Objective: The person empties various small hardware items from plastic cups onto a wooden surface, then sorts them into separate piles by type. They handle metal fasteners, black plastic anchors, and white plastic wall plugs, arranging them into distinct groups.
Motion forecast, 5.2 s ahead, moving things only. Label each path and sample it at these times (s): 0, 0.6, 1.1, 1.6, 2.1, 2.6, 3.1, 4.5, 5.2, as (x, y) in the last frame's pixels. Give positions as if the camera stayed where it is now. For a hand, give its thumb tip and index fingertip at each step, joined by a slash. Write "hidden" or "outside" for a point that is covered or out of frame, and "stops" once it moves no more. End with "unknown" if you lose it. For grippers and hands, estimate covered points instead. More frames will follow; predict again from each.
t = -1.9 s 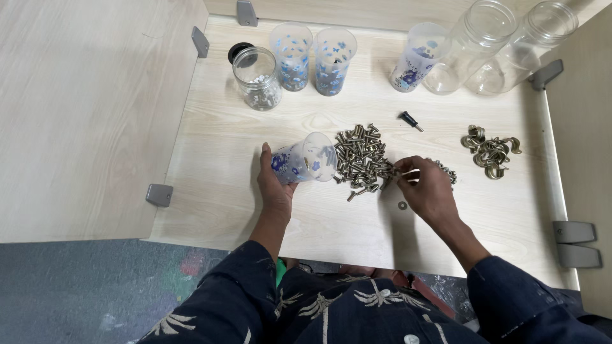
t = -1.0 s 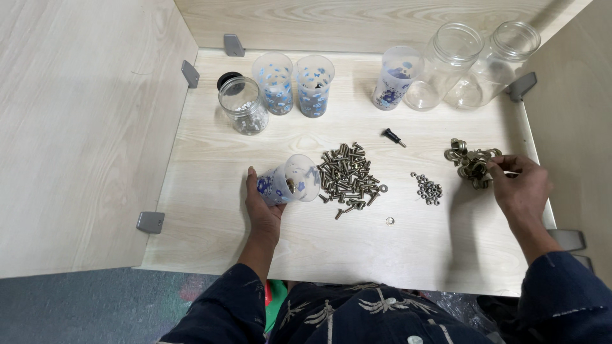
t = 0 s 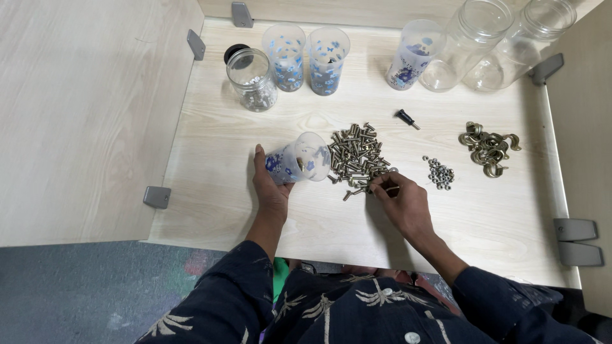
purple-flowered plastic cup: (298, 160) (299, 159) (297, 158) (297, 159) (297, 160) (298, 159) (297, 160) (342, 166) (362, 163)
flat metal washer: (394, 171) (394, 171) (394, 171) (394, 171) (395, 170) (399, 180) (403, 190) hidden hidden
left hand: (258, 148)/(275, 149) (257, 148)/(276, 147) (257, 147)/(274, 150) (256, 148)/(273, 149) (256, 149)/(273, 150) (256, 147)/(274, 148) (258, 149)/(276, 148) (317, 134)/(323, 136) (349, 126)/(349, 122)
right hand: (374, 189)/(374, 187) (393, 181)/(396, 173) (376, 174)/(383, 169) (415, 199)/(417, 198) (399, 176)/(400, 167) (393, 174)/(386, 165) (419, 188)/(408, 177) (385, 163)/(359, 172) (395, 167)/(373, 171)

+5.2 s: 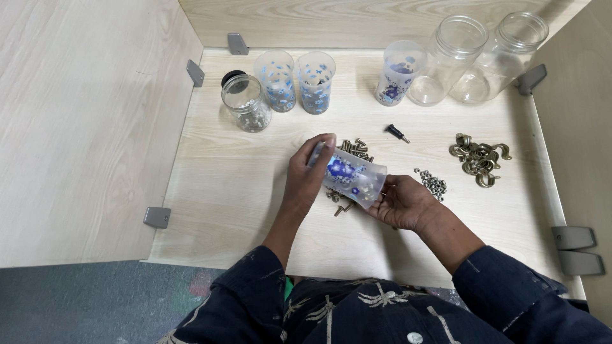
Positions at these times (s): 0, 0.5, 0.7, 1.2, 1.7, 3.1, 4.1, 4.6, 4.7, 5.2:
purple-flowered plastic cup: (349, 175) (321, 168) (302, 168) (306, 173) (309, 173) (310, 173) (305, 179) (309, 178) stops
handful of metal washers: hidden (378, 186) (384, 189) (410, 205) (416, 212) (397, 212) stops
brass-colored washer: hidden hidden hidden hidden hidden (381, 253) (379, 254) (407, 210) (409, 209) hidden
left hand: (334, 140)/(336, 137) (278, 151)/(303, 152) (263, 159)/(293, 160) (270, 157)/(301, 160) (273, 157)/(302, 157) (273, 157)/(303, 158) (267, 166)/(297, 165) (271, 164)/(300, 164) stops
right hand: (383, 179)/(363, 183) (389, 174)/(367, 173) (391, 177)/(371, 176) (415, 194)/(404, 193) (437, 204)/(416, 209) (447, 204)/(428, 205) (377, 258)/(400, 253) (405, 215)/(418, 211) (411, 215)/(420, 210) (400, 207)/(409, 199)

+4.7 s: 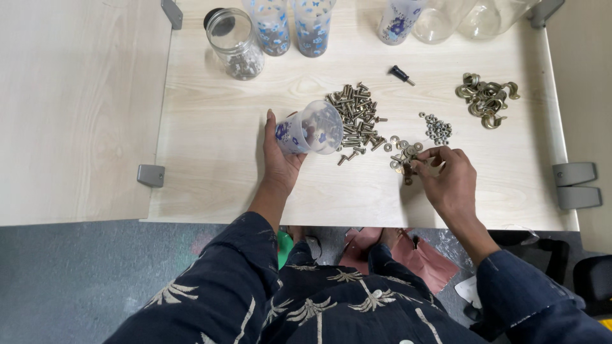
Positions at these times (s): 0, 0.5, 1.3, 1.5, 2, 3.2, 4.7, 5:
purple-flowered plastic cup: (310, 129) (312, 129) (312, 130) (312, 130) (312, 132) (357, 115) (301, 121) (302, 120)
small handful of metal washers: hidden hidden hidden hidden hidden (404, 154) (420, 164) (414, 161)
left hand: (268, 113)/(299, 115) (270, 112)/(301, 114) (269, 110)/(303, 113) (269, 111)/(303, 114) (268, 113)/(302, 115) (326, 76)/(338, 81) (263, 103)/(287, 109) (263, 103)/(289, 108)
right hand: (415, 166)/(424, 160) (403, 159)/(413, 149) (395, 149)/(389, 143) (381, 143)/(379, 130) (397, 135)/(383, 115) (423, 134)/(396, 132) (424, 172)/(424, 156) (427, 167)/(419, 153)

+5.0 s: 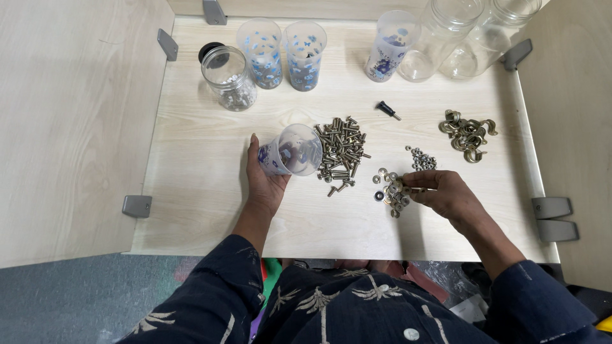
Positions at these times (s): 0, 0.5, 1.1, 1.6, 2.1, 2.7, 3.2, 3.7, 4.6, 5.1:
purple-flowered plastic cup: (291, 151) (289, 151) (324, 149) (415, 160) (297, 134) (272, 143) (273, 149) (250, 158) (270, 135) (279, 129)
small handful of metal washers: (401, 188) (387, 192) stops
left hand: (252, 136)/(278, 139) (251, 136)/(276, 139) (283, 123)/(306, 127) (426, 124)/(407, 104) (251, 121)/(273, 122) (231, 136)/(260, 133) (233, 141)/(265, 140) (208, 144)/(253, 149) (231, 131)/(274, 134) (236, 129)/(280, 130)
right hand: (412, 197)/(405, 182) (440, 194)/(426, 178) (410, 177)/(400, 172) (422, 161)/(394, 157) (433, 177)/(409, 178) (424, 202)/(428, 187) (392, 215)/(405, 192) (399, 217)/(393, 197) (420, 201)/(403, 188) (411, 195)/(396, 183)

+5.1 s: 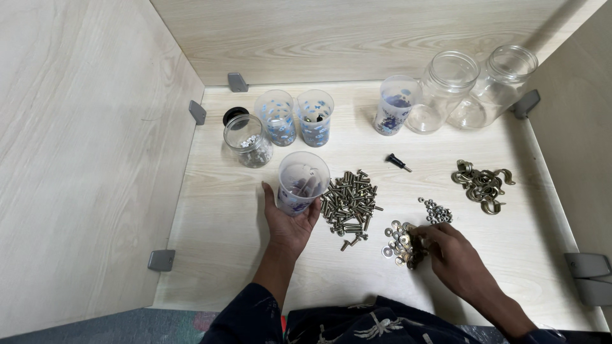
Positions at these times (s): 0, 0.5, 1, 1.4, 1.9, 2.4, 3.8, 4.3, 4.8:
purple-flowered plastic cup: (302, 183) (347, 173) (370, 136) (355, 109) stops
blue-flowered plastic cup: (315, 118) (315, 118) (315, 118) (315, 118) (315, 118) (315, 118) (330, 140) (355, 178) (337, 179)
bunch of black thumb screws: hidden hidden hidden hidden hidden hidden (321, 141) (327, 165) (333, 187)
left hand: (263, 184)/(303, 182) (304, 165)/(341, 169) (273, 168)/(283, 176) (271, 167)/(283, 178) (268, 165)/(281, 175) (269, 167)/(281, 177) (268, 157)/(286, 159) (344, 162)/(332, 142) (306, 166)/(312, 163)
right hand: (433, 245)/(418, 233) (363, 204)/(376, 167) (353, 159)/(376, 129) (352, 141)/(376, 116) (343, 148)/(344, 122) (381, 162)/(389, 143) (343, 166)/(342, 155) (392, 182)/(365, 184) (384, 181)/(371, 189)

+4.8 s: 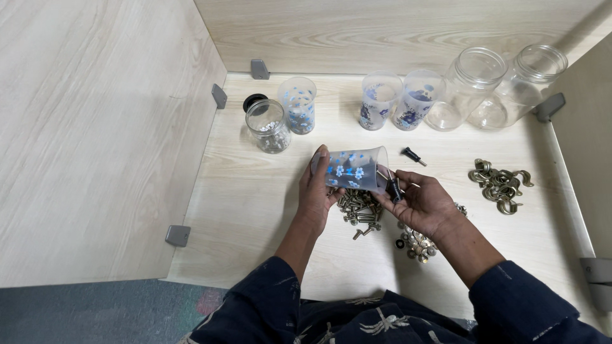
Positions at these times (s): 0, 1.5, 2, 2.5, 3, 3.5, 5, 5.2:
blue-flowered plastic cup: (352, 169) (294, 180) (294, 182) (292, 183) (296, 181) (318, 170) (323, 161) (325, 156)
black thumb screw: (394, 188) hidden hidden (415, 161) (429, 154) (420, 157) (420, 157) hidden
bunch of black thumb screws: (350, 175) (291, 183) (291, 183) (289, 183) (293, 180) (313, 172) (364, 164) (361, 156)
left hand: (326, 152)/(330, 151) (258, 175)/(281, 178) (258, 176)/(281, 178) (259, 175)/(279, 176) (260, 175)/(281, 175) (295, 157)/(298, 155) (296, 150)/(297, 145) (291, 151)/(298, 153)
right hand: (401, 172)/(388, 179) (380, 201)/(373, 194) (419, 176)/(413, 170) (417, 176)/(419, 172) (409, 171)/(407, 163) (365, 159)/(343, 175) (373, 154)/(364, 159) (381, 137)/(363, 146)

